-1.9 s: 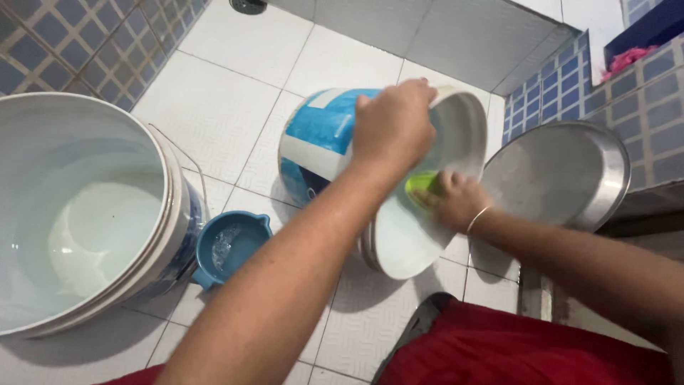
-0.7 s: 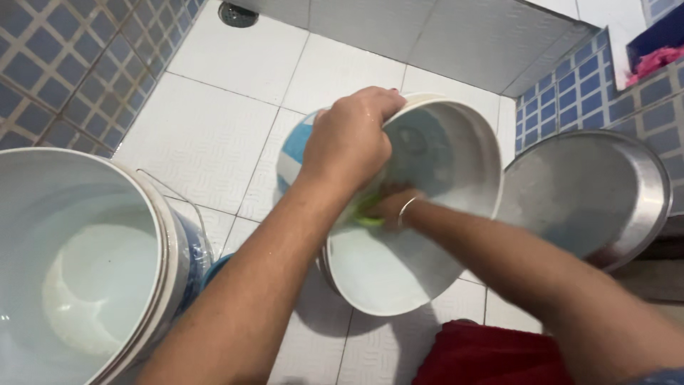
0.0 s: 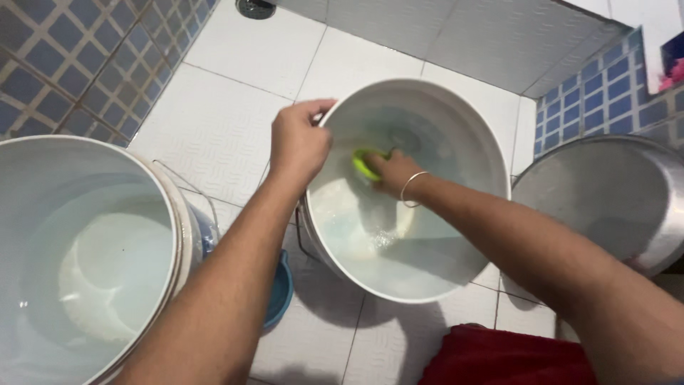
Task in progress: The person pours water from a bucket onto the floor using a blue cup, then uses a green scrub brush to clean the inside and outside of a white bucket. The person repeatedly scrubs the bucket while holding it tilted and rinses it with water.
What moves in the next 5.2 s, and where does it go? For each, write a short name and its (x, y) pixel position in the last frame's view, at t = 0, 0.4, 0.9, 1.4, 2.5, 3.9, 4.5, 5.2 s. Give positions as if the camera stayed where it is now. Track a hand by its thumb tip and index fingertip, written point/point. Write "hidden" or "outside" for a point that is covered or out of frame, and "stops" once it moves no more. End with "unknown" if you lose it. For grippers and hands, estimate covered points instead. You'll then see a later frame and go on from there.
white bucket with blue label: (402, 192) (405, 214) (401, 210) (404, 207) (405, 210) (409, 204) (407, 205) (415, 197)
green scrub brush: (370, 166) (373, 201) (362, 220) (363, 234) (350, 218) (368, 187) (392, 187) (360, 206)
left hand: (326, 130)/(337, 101) (323, 152)/(337, 127) (324, 148)/(337, 126) (328, 145)/(340, 123) (338, 131)/(344, 122) (338, 133)/(343, 122) (337, 133)/(340, 123) (338, 144)/(325, 136)
right hand: (374, 187)/(364, 154) (380, 230)/(360, 190) (385, 242)/(353, 217) (379, 254)/(355, 228) (358, 217)/(348, 213) (362, 218)/(364, 210) (399, 210)/(396, 192) (363, 246)/(341, 242)

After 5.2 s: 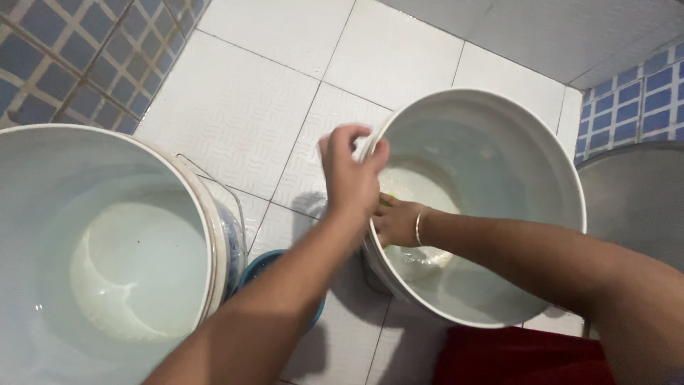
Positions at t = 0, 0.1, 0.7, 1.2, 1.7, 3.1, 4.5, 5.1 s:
white bucket with blue label: (470, 210) (479, 218) (480, 231) (479, 219) (485, 210) (458, 253) (478, 221) (478, 221)
green scrub brush: (387, 202) (388, 203) (394, 209) (414, 191) (433, 172) (393, 197) (419, 209) (417, 192)
left hand: (384, 143)/(367, 132) (388, 183)/(355, 169) (407, 173)/(418, 134) (404, 166)/(415, 124) (405, 163)/(408, 120) (392, 167)/(407, 141) (391, 164)/(399, 131) (388, 165)/(401, 135)
right hand: (389, 246)/(365, 240) (385, 250)/(359, 243) (404, 217)/(397, 203) (392, 221)/(382, 208) (419, 198)/(443, 170) (401, 220)/(398, 192) (420, 244)/(428, 204) (391, 230)/(397, 214)

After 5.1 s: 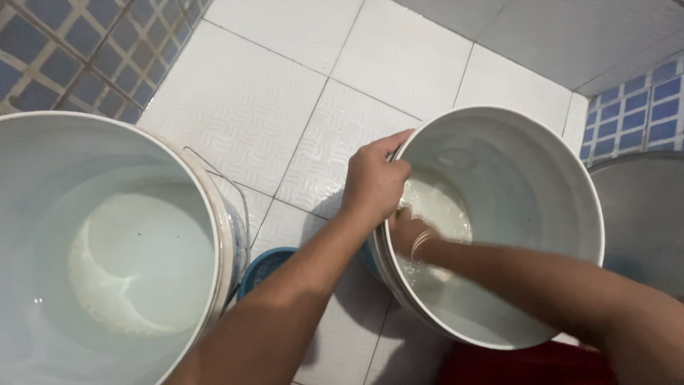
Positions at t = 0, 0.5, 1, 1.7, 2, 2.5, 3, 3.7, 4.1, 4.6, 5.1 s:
white bucket with blue label: (486, 228) (487, 229) (491, 225) (509, 228) (517, 244) (561, 251) (520, 217) (533, 203) (497, 174) stops
green scrub brush: (421, 195) (419, 181) (432, 205) (445, 171) (430, 230) (464, 220) (459, 233) (452, 252) (457, 250) (514, 231) (518, 203)
left hand: (398, 168)/(411, 138) (403, 170)/(410, 134) (402, 165)/(412, 131) (459, 156)/(426, 150) (536, 190)/(491, 151) (508, 202)/(474, 168) (532, 184)/(492, 148) (575, 216)/(556, 169) (520, 146)/(498, 104) (527, 151)/(502, 114) (523, 152)/(496, 109)
right hand: (394, 232)/(400, 217) (412, 220)/(417, 197) (431, 240)/(425, 214) (457, 188)/(454, 170) (433, 231)/(433, 216) (452, 228)/(457, 198) (425, 219)/(427, 201) (450, 272)/(438, 229) (459, 277)/(447, 229) (535, 261)/(502, 220) (525, 217)/(501, 192)

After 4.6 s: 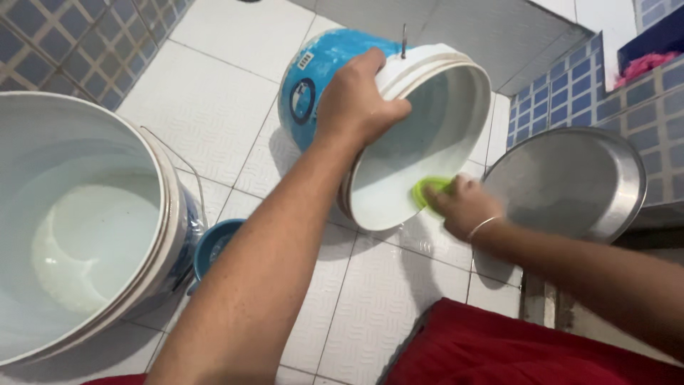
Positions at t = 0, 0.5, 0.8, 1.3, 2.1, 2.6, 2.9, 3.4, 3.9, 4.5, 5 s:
green scrub brush: (433, 192) (436, 170) (400, 202) (383, 211) (440, 186) (450, 183) (419, 193) (424, 200) (426, 187) (440, 175) (430, 168)
left hand: (404, 104)/(385, 79) (401, 105)/(379, 76) (402, 107)/(378, 78) (403, 116)/(381, 85) (404, 125)/(385, 90) (399, 129)/(382, 94) (396, 127)/(379, 93) (407, 139)/(388, 105) (400, 141)/(381, 106) (395, 131)/(377, 97) (388, 127)/(369, 91)
right hand: (451, 215)/(423, 185) (442, 181)/(422, 163) (420, 226)/(397, 188) (395, 242)/(378, 200) (452, 211)/(429, 178) (455, 215)/(442, 173) (430, 223)/(408, 183) (441, 223)/(418, 191) (442, 206)/(417, 179) (447, 189)/(431, 171) (435, 184)/(415, 164)

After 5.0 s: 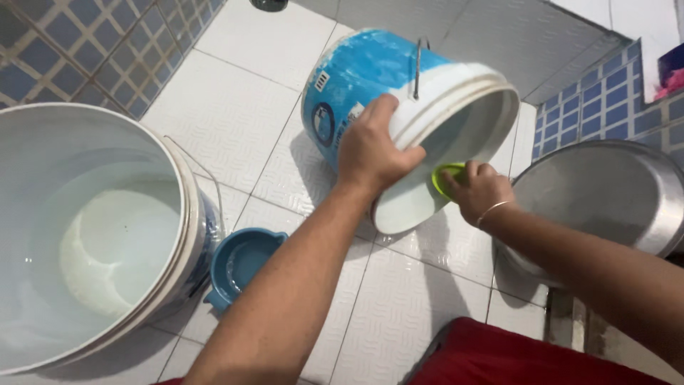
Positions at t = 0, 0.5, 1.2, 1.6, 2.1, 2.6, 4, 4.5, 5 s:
white bucket with blue label: (410, 126) (410, 126) (382, 93) (389, 107) (390, 140) (393, 139) (411, 159) (410, 162) (409, 151)
green scrub brush: (451, 180) (459, 177) (366, 166) (379, 184) (369, 196) hidden (369, 232) (374, 241) (387, 244)
left hand: (410, 140)/(392, 103) (411, 140)/(389, 103) (341, 168)/(314, 161) (308, 102)/(251, 67) (361, 81)/(365, 41) (389, 100)/(404, 57) (396, 107)/(437, 72) (381, 103)/(419, 66) (380, 108)/(416, 70)
right hand: (457, 196)/(436, 175) (464, 198)/(443, 168) (368, 203)/(362, 152) (405, 216)/(373, 178) (385, 231)/(364, 192) (344, 183)/(344, 165) (371, 252)/(366, 212) (388, 270)/(373, 228) (403, 268)/(382, 233)

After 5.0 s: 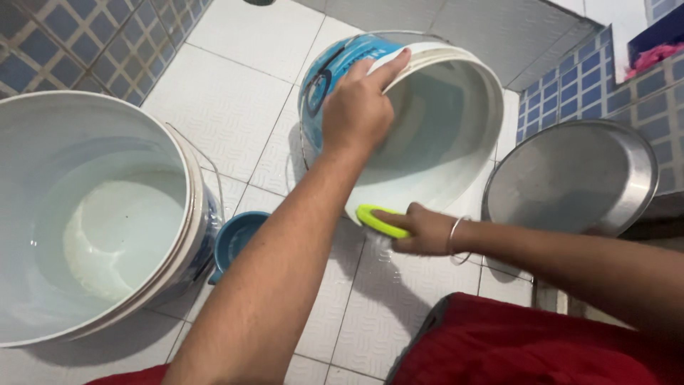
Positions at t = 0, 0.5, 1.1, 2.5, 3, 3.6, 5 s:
white bucket with blue label: (402, 128) (415, 125) (406, 130) (390, 115) (388, 112) (389, 115) (403, 117)
green scrub brush: (383, 222) (392, 227) (425, 177) (385, 176) (376, 132) (399, 171) (363, 202)
left hand: (373, 88)/(406, 51) (401, 99)/(435, 65) (388, 101)/(423, 66) (348, 80)/(364, 17) (366, 76)/(375, 41) (385, 79)/(389, 39) (367, 110)/(383, 65)
right hand: (399, 243)/(378, 212) (409, 255)/(390, 215) (432, 199)/(419, 166) (406, 189)/(386, 178) (377, 139)/(380, 132) (409, 202)/(398, 170) (367, 228)/(366, 188)

